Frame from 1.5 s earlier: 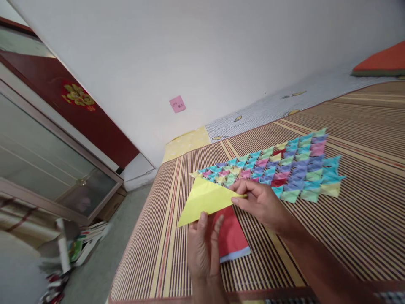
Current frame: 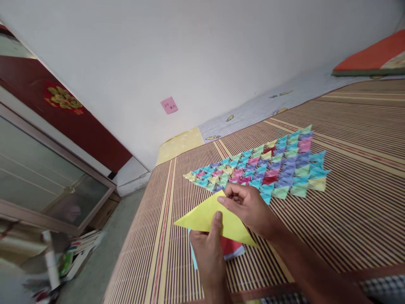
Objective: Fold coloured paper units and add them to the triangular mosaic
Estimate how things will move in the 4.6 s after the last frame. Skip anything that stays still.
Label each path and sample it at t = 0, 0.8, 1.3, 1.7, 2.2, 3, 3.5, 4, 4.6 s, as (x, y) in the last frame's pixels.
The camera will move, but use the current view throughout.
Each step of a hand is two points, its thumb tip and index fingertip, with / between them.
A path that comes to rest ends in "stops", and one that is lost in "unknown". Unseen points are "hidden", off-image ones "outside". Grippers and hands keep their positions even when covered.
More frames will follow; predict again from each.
yellow paper sheet: (215, 215) (215, 216) (195, 213) (200, 211) (201, 214) (204, 216) (212, 212) (221, 216) (215, 211)
left hand: (221, 211)/(218, 206) (217, 216)/(219, 210) (205, 214)/(207, 212) (209, 212)/(215, 210) (214, 213)/(212, 214) (213, 212)/(215, 216) (204, 211)/(205, 206) (217, 221)/(222, 208) (216, 216)/(204, 220)
right hand: (218, 197)/(231, 205) (218, 199)/(220, 201) (216, 217)/(215, 221) (215, 206)/(224, 212) (216, 200)/(222, 205) (217, 201)/(226, 205) (218, 197)/(224, 202) (220, 202)/(224, 206) (221, 194)/(216, 190)

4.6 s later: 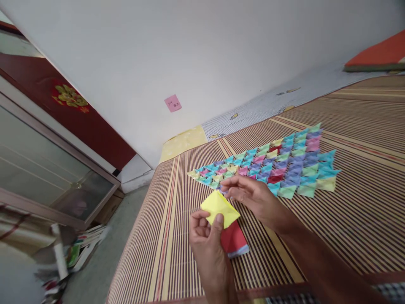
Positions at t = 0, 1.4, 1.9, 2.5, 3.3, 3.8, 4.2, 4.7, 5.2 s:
left hand: (221, 213)/(208, 217) (226, 210)/(226, 205) (228, 211)/(228, 203) (229, 212)/(230, 203) (230, 214)/(232, 206) (226, 216)/(214, 203) (203, 212)/(207, 208) (225, 215)/(209, 202) (210, 211)/(200, 210)
right hand: (226, 191)/(221, 187) (226, 198)/(228, 200) (229, 204)/(226, 202) (229, 204)/(223, 199) (227, 206)/(224, 204) (233, 209)/(226, 216) (233, 207)/(225, 214) (223, 201)/(224, 203) (220, 220)/(220, 216)

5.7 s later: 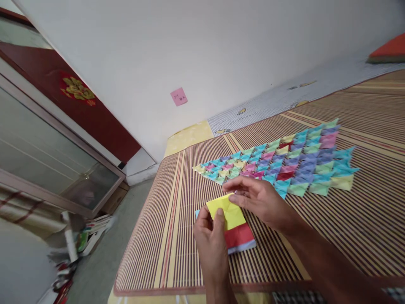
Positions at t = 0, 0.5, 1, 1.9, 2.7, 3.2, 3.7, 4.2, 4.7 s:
yellow paper sheet: (227, 212) (224, 216) (223, 216) (236, 223) (236, 225) (235, 227) (236, 227) (240, 229) (228, 218)
left hand: (223, 206)/(222, 205) (220, 206)/(206, 204) (214, 208)/(217, 208) (222, 208)/(232, 214) (227, 209)/(227, 213) (227, 209)/(226, 213) (228, 208)/(225, 213) (236, 212)/(234, 217) (221, 210)/(220, 213)
right hand: (228, 195)/(225, 188) (229, 204)/(227, 203) (228, 202)/(226, 203) (228, 205)/(231, 209) (228, 205)/(232, 210) (228, 205)/(231, 209) (228, 203)/(231, 208) (231, 209)/(227, 203) (223, 211)/(223, 199)

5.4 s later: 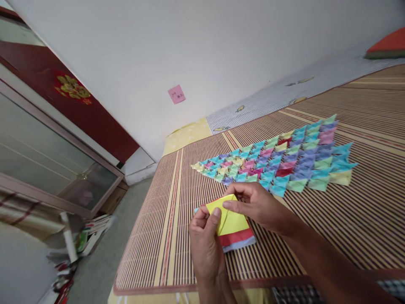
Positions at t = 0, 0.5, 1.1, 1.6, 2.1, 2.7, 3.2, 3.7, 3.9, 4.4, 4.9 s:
yellow paper sheet: (228, 215) (226, 216) (225, 217) (220, 203) (217, 200) (213, 202) (234, 213) (234, 211) (211, 198) (214, 196) (214, 208)
left hand: (221, 207)/(216, 211) (219, 209)/(213, 214) (220, 209)/(217, 213) (217, 206)/(212, 211) (214, 206)/(210, 210) (212, 208)/(207, 211) (229, 213)/(227, 218) (228, 213)/(226, 218) (211, 207)/(208, 210) (215, 207)/(211, 203) (213, 216)/(207, 207)
right hand: (221, 206)/(227, 205) (225, 198)/(235, 208) (223, 198)/(238, 211) (228, 186)/(233, 196) (216, 208)/(217, 211) (219, 218)/(222, 215) (227, 210)/(233, 211) (227, 191)/(238, 202) (225, 199)/(221, 193) (218, 202)/(218, 208) (226, 204)/(211, 206)

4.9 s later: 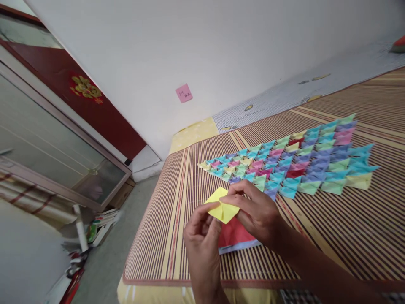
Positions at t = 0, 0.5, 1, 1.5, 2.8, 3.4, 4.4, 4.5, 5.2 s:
left hand: (222, 213)/(215, 204) (218, 216)/(211, 199) (206, 214)/(208, 202) (213, 211)/(220, 211) (222, 209)/(225, 218) (223, 205)/(219, 213) (220, 206)/(216, 215) (221, 205)/(216, 214) (223, 203)/(228, 224)
right hand: (235, 202)/(220, 203) (231, 208)/(221, 205) (230, 209)/(221, 207) (224, 203)/(223, 208) (225, 203)/(231, 208) (226, 201)/(227, 198) (224, 200)/(225, 209) (224, 200)/(227, 210) (226, 198)/(231, 210)

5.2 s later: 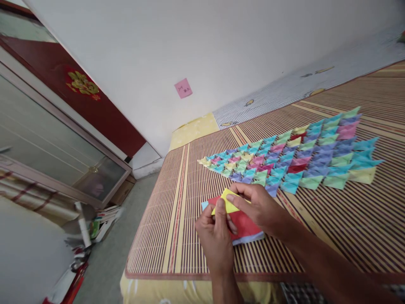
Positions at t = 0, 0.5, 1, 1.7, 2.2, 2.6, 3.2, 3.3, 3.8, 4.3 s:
yellow paper sheet: (227, 202) (232, 206) (226, 209) (232, 202) (219, 196) (218, 195) (231, 200) (232, 202) (230, 204) (228, 203)
left hand: (223, 199)/(229, 220) (230, 206)/(228, 211) (216, 204)/(215, 206) (222, 205)/(222, 211) (214, 202)/(213, 207) (217, 201)/(214, 207) (227, 202)/(228, 210) (228, 203)/(228, 211) (226, 202)/(224, 205) (221, 203)/(218, 205)
right hand: (226, 194)/(231, 206) (229, 203)/(235, 212) (225, 207)/(230, 206) (232, 184)/(243, 203) (223, 203)/(229, 210) (226, 201)/(230, 207) (227, 195)/(238, 207) (227, 193)/(235, 203) (230, 189)/(238, 196) (228, 188)/(232, 200)

